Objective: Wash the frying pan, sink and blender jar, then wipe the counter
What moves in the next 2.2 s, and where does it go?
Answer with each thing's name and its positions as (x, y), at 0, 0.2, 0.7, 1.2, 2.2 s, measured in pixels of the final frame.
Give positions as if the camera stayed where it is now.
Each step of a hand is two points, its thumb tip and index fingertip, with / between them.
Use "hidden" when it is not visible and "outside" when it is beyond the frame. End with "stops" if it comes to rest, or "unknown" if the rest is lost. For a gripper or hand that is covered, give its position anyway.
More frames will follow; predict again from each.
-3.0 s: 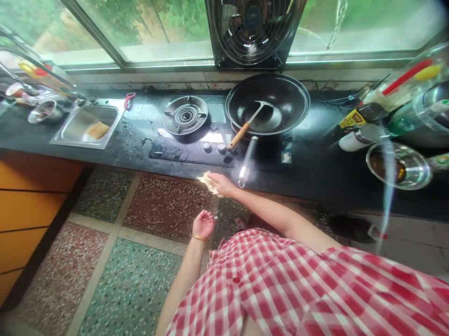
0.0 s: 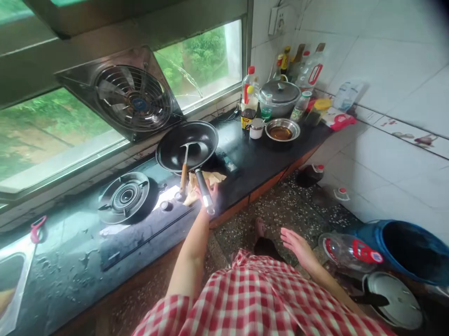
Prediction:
pale yellow cleaning cloth: hidden (218, 170) (221, 138) (225, 158) (237, 164)
right hand: (284, 231)/(281, 229) (284, 205)/(281, 206) (291, 165)/(288, 169) (287, 161)/(284, 165) (231, 155)/(225, 155)

